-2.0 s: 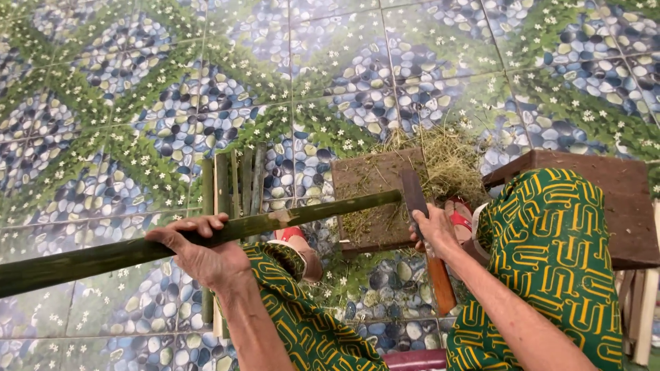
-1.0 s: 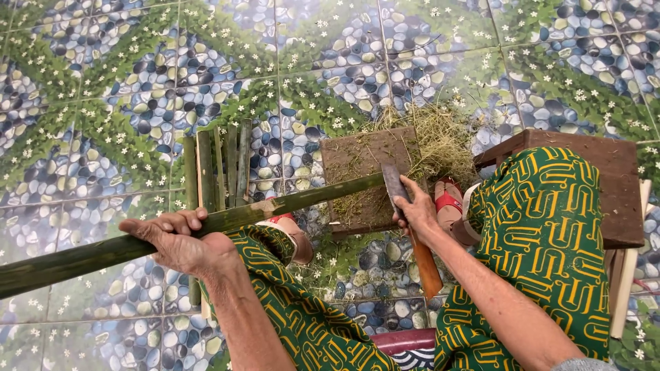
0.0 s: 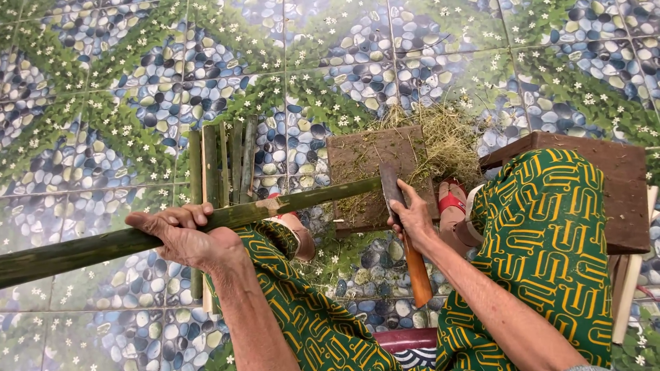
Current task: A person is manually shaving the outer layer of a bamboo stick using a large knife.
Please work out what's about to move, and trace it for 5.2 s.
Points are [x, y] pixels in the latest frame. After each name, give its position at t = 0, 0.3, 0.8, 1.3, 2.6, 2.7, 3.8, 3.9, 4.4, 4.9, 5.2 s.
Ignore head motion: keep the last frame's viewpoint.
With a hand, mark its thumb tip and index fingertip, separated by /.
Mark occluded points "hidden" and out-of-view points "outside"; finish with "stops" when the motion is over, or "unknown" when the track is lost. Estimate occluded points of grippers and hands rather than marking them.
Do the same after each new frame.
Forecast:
large knife with wooden handle: [403, 231] [387, 238] [409, 223] [410, 222] [399, 233] [387, 237] [395, 223] [400, 222] [386, 229] [382, 237] [391, 230]
left hand: [136, 222]/[174, 225] [136, 219]/[174, 223] [135, 216]/[181, 223] [134, 208]/[181, 221] [139, 206]/[183, 221] [138, 207]/[182, 221] [140, 203]/[184, 221] [139, 203]/[184, 221] [139, 203]/[185, 222] [134, 205]/[181, 222] [133, 208]/[179, 222]
right hand: [393, 203]/[400, 182] [373, 212]/[379, 187] [398, 197]/[407, 176] [401, 195]/[411, 175] [387, 204]/[395, 181] [370, 212]/[376, 185] [383, 194]/[391, 170] [388, 194]/[397, 171] [376, 201]/[385, 176] [368, 211]/[377, 182] [376, 202]/[384, 178]

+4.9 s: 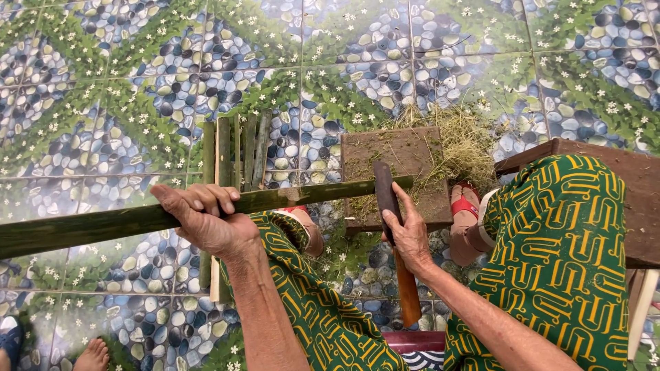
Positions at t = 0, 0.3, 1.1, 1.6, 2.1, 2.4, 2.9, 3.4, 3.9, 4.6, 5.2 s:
long split bamboo strip: [227, 206] [225, 208] [231, 207] [230, 206] [228, 206] [230, 205] [231, 207] [226, 207] [223, 207] [218, 184] [213, 193]
large knife with wooden handle: [396, 238] [405, 231] [407, 223] [395, 228] [402, 227] [400, 228] [403, 226] [408, 224] [381, 234] [409, 225] [415, 209]
left hand: [157, 193]/[200, 212] [156, 195]/[199, 212] [172, 194]/[212, 209] [171, 195]/[212, 209] [165, 194]/[208, 210] [169, 194]/[213, 210] [170, 196]/[212, 210] [170, 194]/[212, 209] [171, 192]/[212, 205] [156, 196]/[165, 152] [135, 216]/[158, 170]
right hand: [383, 211]/[393, 182] [391, 202]/[399, 178] [395, 193]/[403, 169] [384, 197]/[391, 171] [389, 195]/[396, 171] [390, 197]/[399, 173] [391, 196]/[397, 170] [395, 196]/[402, 171] [367, 205]/[372, 176] [399, 193]/[409, 188] [410, 191]/[413, 189]

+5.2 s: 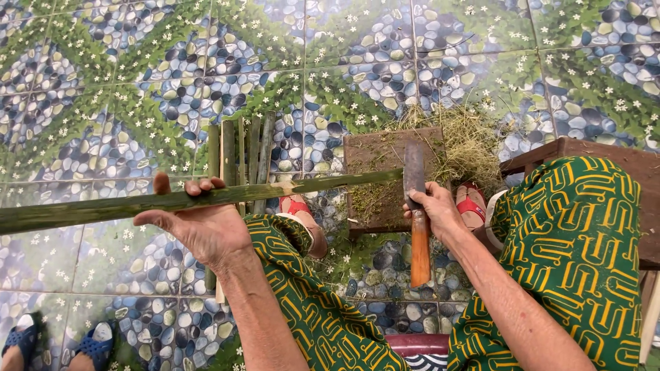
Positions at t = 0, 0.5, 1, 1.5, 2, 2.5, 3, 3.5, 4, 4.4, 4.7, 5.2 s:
long split bamboo strip: [214, 197] [219, 198] [215, 198] [215, 196] [222, 196] [223, 202] [224, 202] [225, 201] [226, 192] [232, 191] stops
large knife with wooden handle: [418, 210] [427, 204] [411, 206] [421, 229] [431, 223] [423, 219] [421, 217] [431, 212] [419, 199] [426, 203] [433, 202] [424, 202]
left hand: [137, 220]/[160, 174] [138, 220]/[163, 180] [139, 217]/[163, 186] [140, 214]/[165, 186] [139, 210]/[164, 182] [142, 211]/[170, 199] [146, 210]/[176, 204] [145, 209]/[178, 201] [147, 201]/[179, 192] [151, 202]/[184, 191] [154, 203]/[187, 192] [156, 200]/[190, 195]
right hand: [412, 193]/[415, 191] [417, 196]/[416, 181] [401, 216]/[401, 186] [406, 230]/[408, 203] [424, 215]/[427, 194] [415, 214]/[418, 196] [417, 211]/[418, 194] [426, 201]/[429, 188] [415, 197]/[417, 179] [420, 199]/[422, 183] [427, 194]/[430, 180] [421, 195]/[423, 180]

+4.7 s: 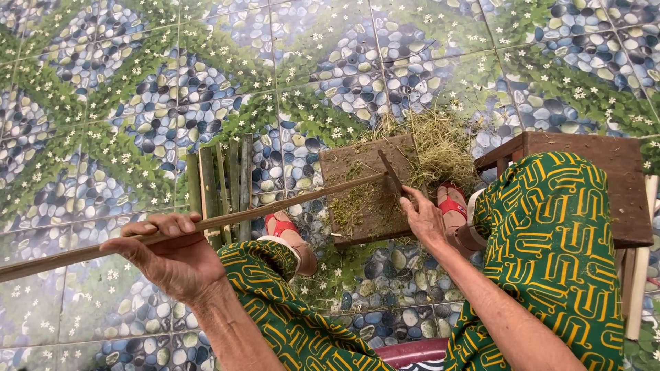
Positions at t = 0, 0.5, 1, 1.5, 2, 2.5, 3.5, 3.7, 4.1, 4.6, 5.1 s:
long split bamboo strip: [200, 226] [203, 226] [203, 226] [202, 227] [191, 233] [174, 239] [165, 227] [164, 227] [168, 226] [172, 224] [172, 211]
large knife with wooden handle: [410, 207] [402, 207] [407, 212] [389, 225] [385, 228] [371, 237] [344, 243] [349, 241] [340, 249] [340, 250] [350, 210]
left hand: [115, 249]/[151, 232] [117, 245]/[154, 235] [117, 245]/[154, 232] [118, 244]/[154, 235] [108, 248]/[155, 235] [108, 251]/[157, 239] [131, 228]/[148, 205] [136, 223]/[139, 204] [147, 219]/[147, 208] [148, 218]/[145, 211] [205, 206]/[166, 181]
right hand: [403, 200]/[406, 186] [398, 201]/[398, 186] [407, 197]/[400, 195] [381, 207]/[379, 216] [377, 207]/[375, 214] [361, 215]/[357, 221] [338, 223]/[336, 232] [339, 221]/[335, 232] [332, 227]/[327, 237] [329, 230]/[326, 241] [335, 211]/[331, 208]

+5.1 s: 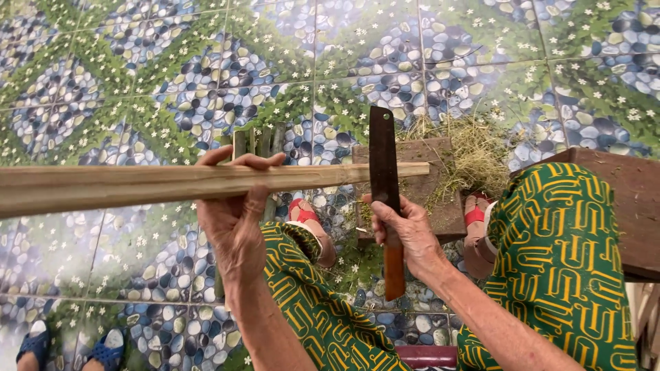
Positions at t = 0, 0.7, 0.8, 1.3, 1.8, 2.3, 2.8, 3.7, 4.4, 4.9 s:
long split bamboo strip: [232, 179] [268, 210] [262, 206] [236, 195] [232, 192] [228, 190] [239, 215] [246, 228] [229, 185] [238, 183]
large knife with wooden handle: [388, 204] [413, 194] [422, 189] [383, 226] [388, 229] [376, 234] [403, 187] [419, 183] [417, 214] [371, 210]
left hand: [263, 179]/[230, 150] [304, 225]/[285, 193] [293, 219]/[277, 191] [262, 198]/[249, 184] [261, 189]/[243, 180] [256, 187]/[237, 178] [287, 221]/[276, 200] [310, 234]/[303, 210] [231, 179]/[210, 171] [236, 180]/[212, 168]
right hand: [373, 203]/[368, 201] [395, 194]/[394, 199] [403, 188]/[401, 192] [375, 210]/[372, 217] [376, 203]/[374, 218] [367, 212]/[367, 227] [380, 207]/[380, 194] [395, 201]/[398, 203] [411, 203]/[410, 195] [372, 221]/[368, 194]

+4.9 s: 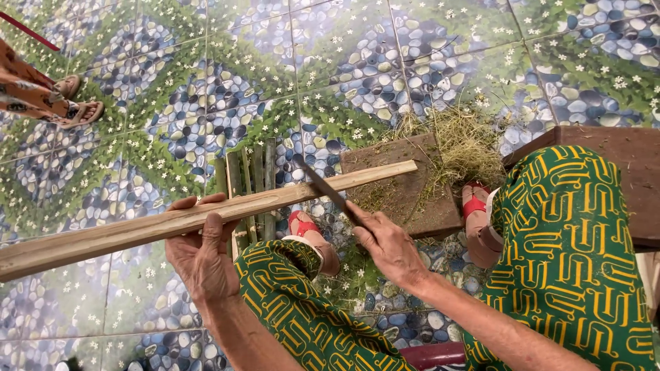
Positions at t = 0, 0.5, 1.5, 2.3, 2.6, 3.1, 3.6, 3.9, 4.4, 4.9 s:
large knife with wooden handle: [356, 218] [383, 215] [416, 206] [394, 223] [403, 218] [386, 224] [376, 226] [374, 223] [422, 212] [389, 222]
left hand: [214, 210]/[190, 202] [215, 210]/[191, 204] [198, 215]/[178, 206] [189, 210]/[172, 211] [189, 211]/[174, 212] [187, 208]/[172, 210] [197, 203]/[179, 202] [197, 208]/[179, 203] [205, 214]/[182, 207] [201, 212]/[180, 208]
right hand: [358, 229]/[351, 203] [375, 218]/[371, 195] [415, 199]/[410, 199] [381, 208]/[381, 218] [392, 205]/[391, 214] [377, 210]/[375, 220] [369, 212]/[367, 224] [370, 211]/[368, 223] [418, 199]/[412, 206] [382, 208]/[379, 220]

